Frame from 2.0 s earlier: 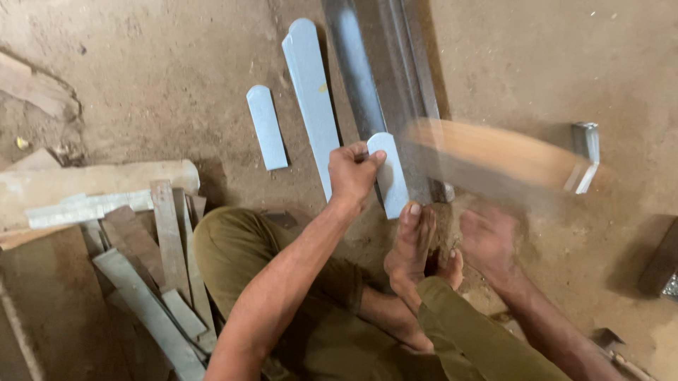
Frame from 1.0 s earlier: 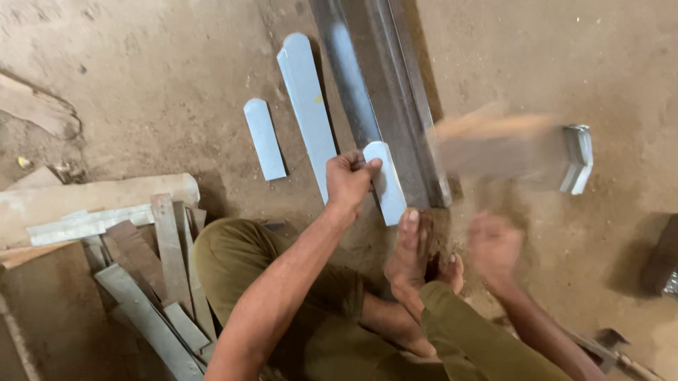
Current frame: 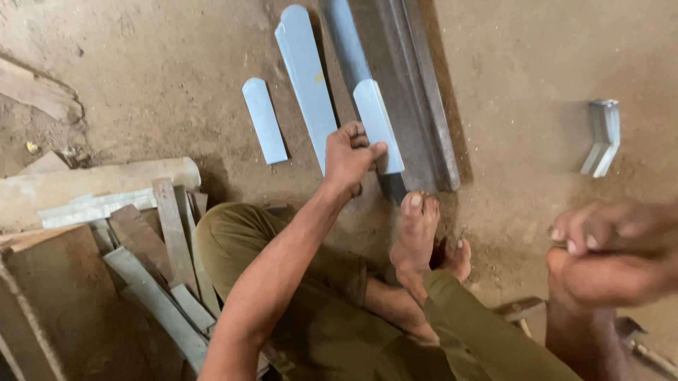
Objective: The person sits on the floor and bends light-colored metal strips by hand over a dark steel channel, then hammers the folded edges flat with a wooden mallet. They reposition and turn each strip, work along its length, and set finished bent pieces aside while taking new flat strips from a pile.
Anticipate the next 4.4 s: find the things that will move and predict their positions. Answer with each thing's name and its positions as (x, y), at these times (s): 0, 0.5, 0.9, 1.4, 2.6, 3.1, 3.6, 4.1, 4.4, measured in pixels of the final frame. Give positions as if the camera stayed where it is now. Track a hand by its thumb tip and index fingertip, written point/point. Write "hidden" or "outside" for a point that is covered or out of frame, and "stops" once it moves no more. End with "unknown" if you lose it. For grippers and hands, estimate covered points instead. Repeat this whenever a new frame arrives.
wooden mallet: (646, 246) (475, 134) (527, 100) (579, 161) (510, 99) (503, 100) (597, 142) (599, 144) (601, 146)
short round-ended metal strip: (378, 127) (378, 126) (378, 127) (379, 128) (418, 166) (365, 125) (376, 124) (377, 123) (388, 162)
left hand: (382, 147)/(380, 140) (384, 142)/(380, 136) (384, 144)/(377, 139) (384, 142)/(380, 139) (393, 177)/(398, 153) (371, 149)/(364, 136) (382, 150)/(377, 134) (384, 149)/(378, 136) (395, 187)/(389, 177)
right hand: (626, 233)/(572, 230) (508, 202)/(486, 197) (502, 201)/(491, 208) (482, 194)/(477, 201) (410, 171)/(405, 165) (496, 186)/(506, 179) (544, 246)/(526, 238) (573, 252)/(531, 241) (492, 187)/(476, 194)

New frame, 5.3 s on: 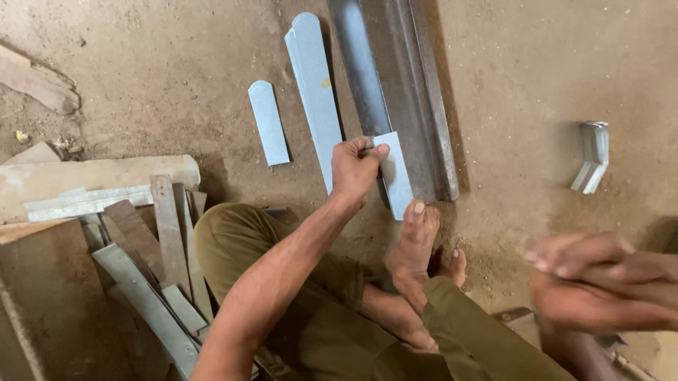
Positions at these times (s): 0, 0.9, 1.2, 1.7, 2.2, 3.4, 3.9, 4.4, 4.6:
wooden mallet: (630, 286) (618, 138) (619, 137) (490, 127) hidden (502, 109) (486, 128) (486, 128) (489, 148)
short round-ended metal strip: (394, 176) (395, 175) (394, 176) (393, 175) (382, 143) (384, 142) (427, 166) (378, 95) (379, 97)
left hand: (386, 146)/(386, 150) (386, 147)/(386, 148) (387, 146)/(386, 146) (385, 150)/(386, 153) (385, 150)/(382, 145) (388, 155)/(387, 149) (415, 191)/(405, 147) (379, 91)/(373, 84) (380, 94)/(374, 88)
right hand: (573, 263)/(541, 241) (554, 235)/(517, 228) (555, 233)/(528, 228) (474, 194)/(476, 211) (568, 252)/(521, 239) (491, 183)/(487, 194) (416, 171)/(418, 153) (475, 182)/(502, 169) (490, 222)/(501, 216)

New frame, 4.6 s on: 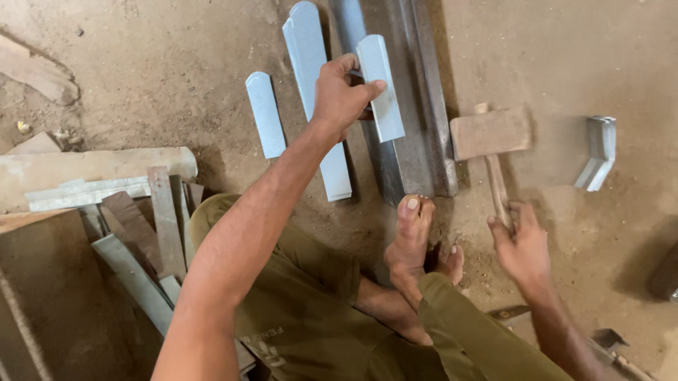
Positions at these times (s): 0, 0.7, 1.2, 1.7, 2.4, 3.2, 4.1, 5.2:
wooden mallet: (492, 142) (503, 174) (487, 142) (542, 164) (482, 155) outside outside (486, 189)
short round-ended metal strip: (380, 89) (387, 95) (398, 146) (400, 140) (401, 139) (401, 141) (393, 119) (428, 167)
left hand: (381, 85)/(375, 79) (387, 97)/(380, 89) (400, 142)/(388, 138) (400, 134)/(387, 129) (397, 103)/(384, 102) (393, 99)/(381, 101) (393, 110)/(381, 109) (420, 161)/(432, 155)
right hand: (493, 219)/(504, 213) (478, 237)/(480, 232) (485, 230)/(481, 233) (453, 179)/(477, 186) (491, 231)/(496, 222) (496, 223)/(482, 214) (607, 305)/(550, 270) (398, 167)/(404, 151)

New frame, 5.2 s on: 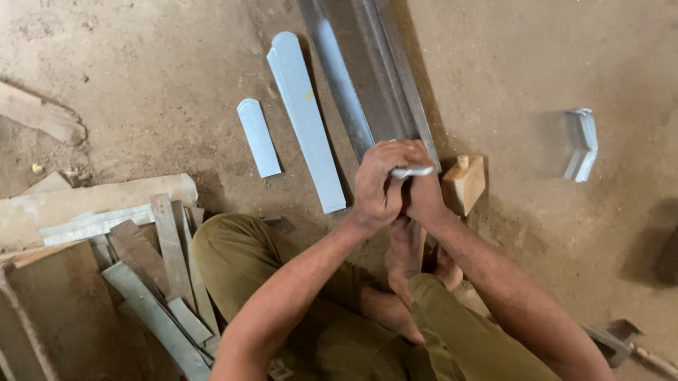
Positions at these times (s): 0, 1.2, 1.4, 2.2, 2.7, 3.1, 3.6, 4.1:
wooden mallet: (464, 186) (420, 125) (447, 106) (503, 68) (625, 191) (453, 111) (485, 121) (485, 121)
short round-ended metal strip: (411, 171) (359, 149) (359, 147) (358, 144) (359, 145) (358, 145) (411, 220) (386, 135)
left hand: (400, 166)/(409, 159) (352, 151)/(366, 132) (354, 150)/(367, 129) (353, 148)/(367, 128) (354, 147)/(369, 126) (357, 147)/(371, 128) (395, 226)/(400, 218) (363, 145)/(363, 130)
right hand: (385, 175)/(388, 159) (452, 198)/(438, 188) (475, 202)/(468, 182) (490, 205)/(487, 202) (496, 203)/(481, 206) (463, 185)/(457, 194) (444, 198)/(435, 205) (425, 108)/(415, 114)

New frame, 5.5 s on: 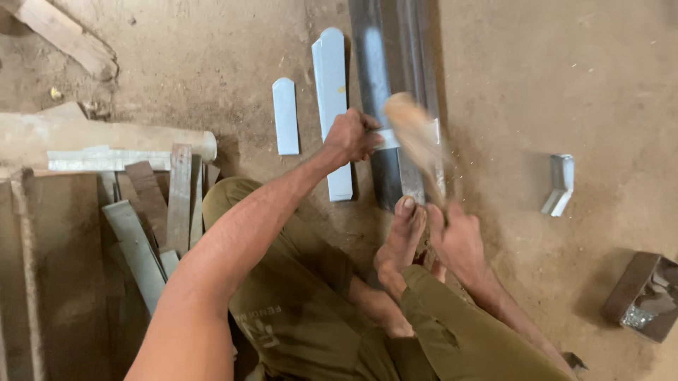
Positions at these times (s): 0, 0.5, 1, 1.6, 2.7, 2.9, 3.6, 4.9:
wooden mallet: (415, 138) (463, 128) (413, 127) (438, 157) (577, 149) (460, 120) (434, 120) (504, 141)
short round-ended metal strip: (391, 138) (401, 136) (395, 135) (391, 135) (403, 134) (400, 133) (377, 140) (517, 196)
left hand: (380, 139)/(377, 129) (380, 139)/(378, 128) (383, 138)/(377, 132) (383, 136)/(378, 128) (385, 137)/(379, 137) (382, 137)/(375, 139) (361, 144)/(343, 151) (318, 119)/(322, 110)
right hand: (442, 215)/(448, 217) (452, 211)/(460, 214) (453, 202)/(465, 203) (449, 206)/(458, 207) (493, 211)/(481, 232) (463, 193)/(459, 220) (446, 199)/(440, 224) (507, 195)/(515, 192)

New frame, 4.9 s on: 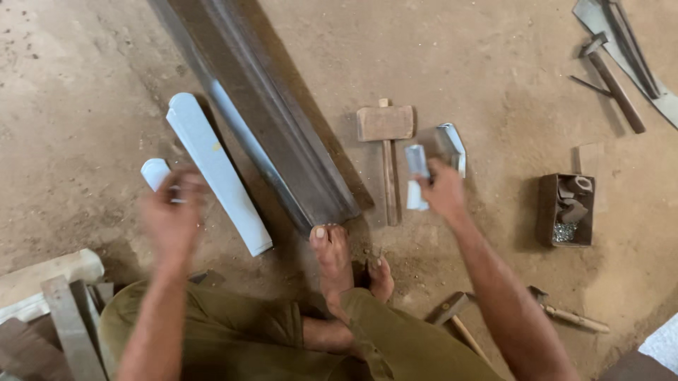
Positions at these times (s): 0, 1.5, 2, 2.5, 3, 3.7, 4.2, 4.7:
wooden mallet: (386, 132) (386, 132) (386, 132) (386, 132) (386, 132) (386, 132) (390, 135) (375, 170)
short round-ended metal strip: (417, 177) (452, 155) stops
short round-ended metal strip: (161, 178) (165, 180) (307, 246) (290, 199) (245, 182) (269, 176) (261, 181) (270, 177)
left hand: (198, 183)/(201, 173) (176, 178)/(145, 169) (326, 227)/(315, 222) (300, 197)/(278, 169) (239, 156)/(218, 139) (283, 194)/(260, 170) (270, 201)/(258, 180) (284, 197)/(276, 177)
right hand: (412, 177)/(418, 171) (327, 199)/(331, 178) (300, 227)/(292, 208) (307, 225)/(305, 211) (322, 202)/(320, 189) (297, 196)/(299, 195) (394, 193)/(409, 177) (404, 255)/(401, 250)

